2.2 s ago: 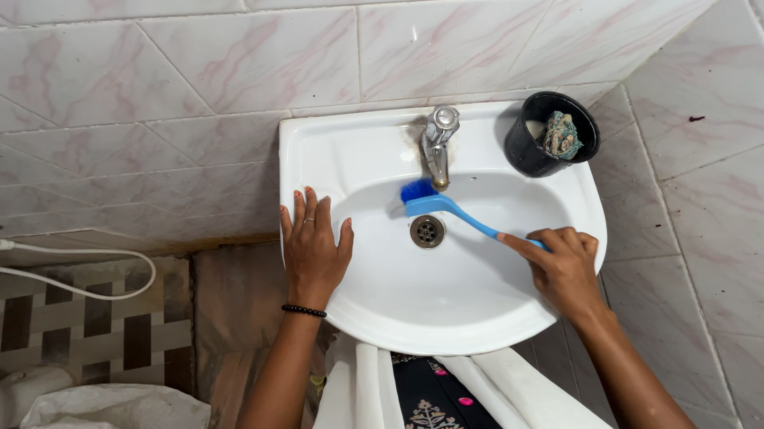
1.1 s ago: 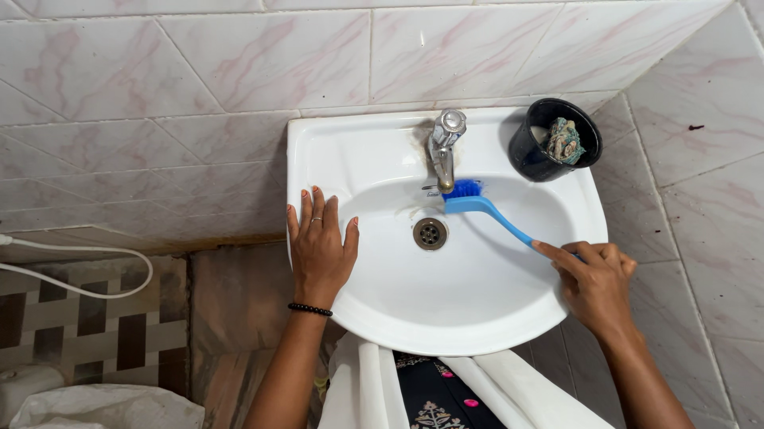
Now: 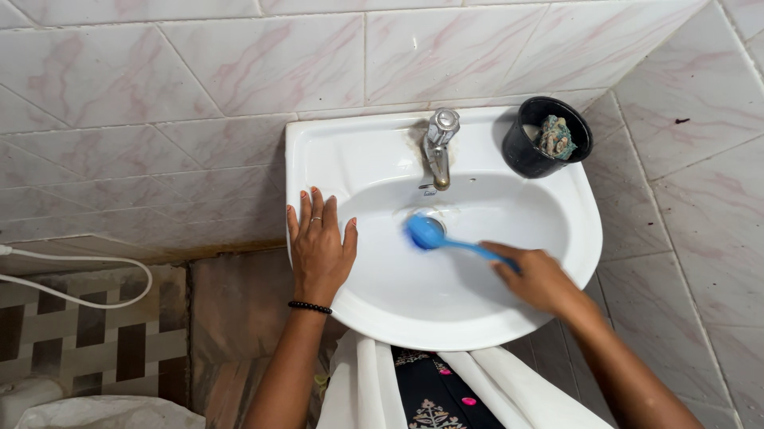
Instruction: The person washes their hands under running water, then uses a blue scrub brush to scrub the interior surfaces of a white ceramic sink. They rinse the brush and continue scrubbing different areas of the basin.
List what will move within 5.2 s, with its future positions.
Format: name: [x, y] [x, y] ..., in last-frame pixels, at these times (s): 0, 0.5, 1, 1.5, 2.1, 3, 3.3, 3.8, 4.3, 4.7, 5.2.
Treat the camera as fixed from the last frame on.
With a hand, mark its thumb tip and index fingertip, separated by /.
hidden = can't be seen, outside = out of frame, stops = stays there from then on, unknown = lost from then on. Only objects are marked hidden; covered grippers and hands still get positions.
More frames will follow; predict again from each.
blue scrub brush: [468, 247] [451, 274] [442, 269] [437, 262] [474, 277] [431, 270] [455, 273] [405, 265] [419, 281] [472, 295] [414, 275]
left hand: [353, 220]/[331, 200] [353, 221]/[331, 200] [374, 233]/[352, 204] [420, 289]/[411, 247] [466, 284]/[460, 280] [414, 277]/[409, 272] [454, 291]/[455, 280] [397, 273]/[393, 267] [413, 275]/[410, 267] [483, 288]/[479, 281] [415, 273]/[410, 269]
right hand: [491, 266]/[482, 245] [485, 289]/[473, 268] [471, 286]/[460, 266] [461, 285]/[455, 260] [516, 239]/[491, 225] [516, 245]/[516, 231] stops

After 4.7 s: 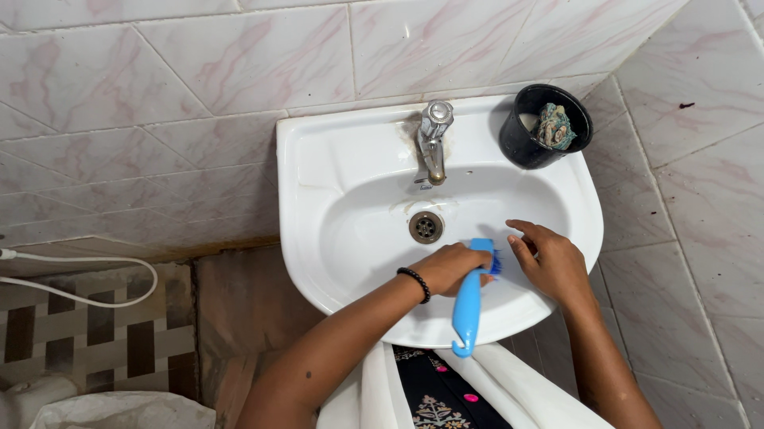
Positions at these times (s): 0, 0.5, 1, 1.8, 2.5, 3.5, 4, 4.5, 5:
blue scrub brush: [470, 290] [412, 270] [451, 266] [449, 263] [468, 237] [427, 223] [420, 204] [354, 156] [359, 154]
left hand: [481, 282]/[477, 276] [413, 268]/[408, 265] [421, 267]/[422, 265] [354, 229]/[333, 197] [347, 222]/[326, 196] [350, 217]/[324, 193] [351, 215]/[324, 192] [339, 212]/[295, 185] [341, 214]/[300, 185]
right hand: [510, 240]/[511, 226] [512, 238]/[511, 225] [497, 263]/[477, 258] [482, 279]/[469, 260] [487, 265]/[478, 247] [459, 244]/[439, 230] [457, 230]/[439, 207] [360, 175]/[350, 157] [361, 167]/[354, 153]

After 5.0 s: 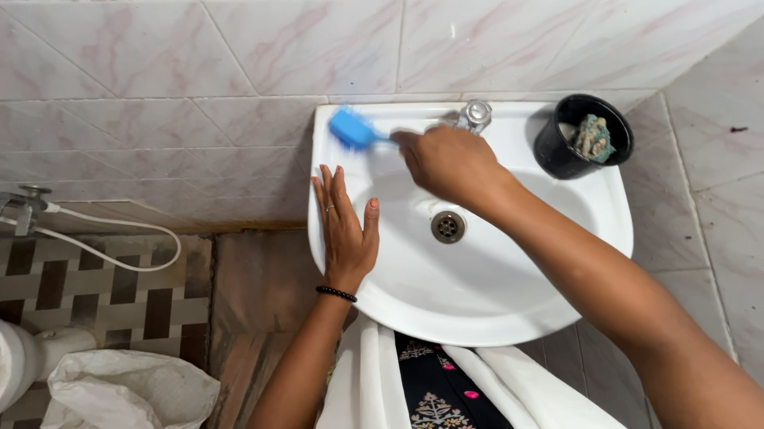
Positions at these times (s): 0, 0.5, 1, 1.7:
blue scrub brush: [402, 143] [399, 188] [412, 223] [452, 276]
left hand: [376, 200]/[338, 168] [367, 198]/[318, 169] [325, 202]/[301, 175] [323, 195]/[308, 174]
right hand: [404, 156]/[397, 141] [409, 205]/[398, 182] [432, 248]/[413, 224] [482, 285]/[456, 268]

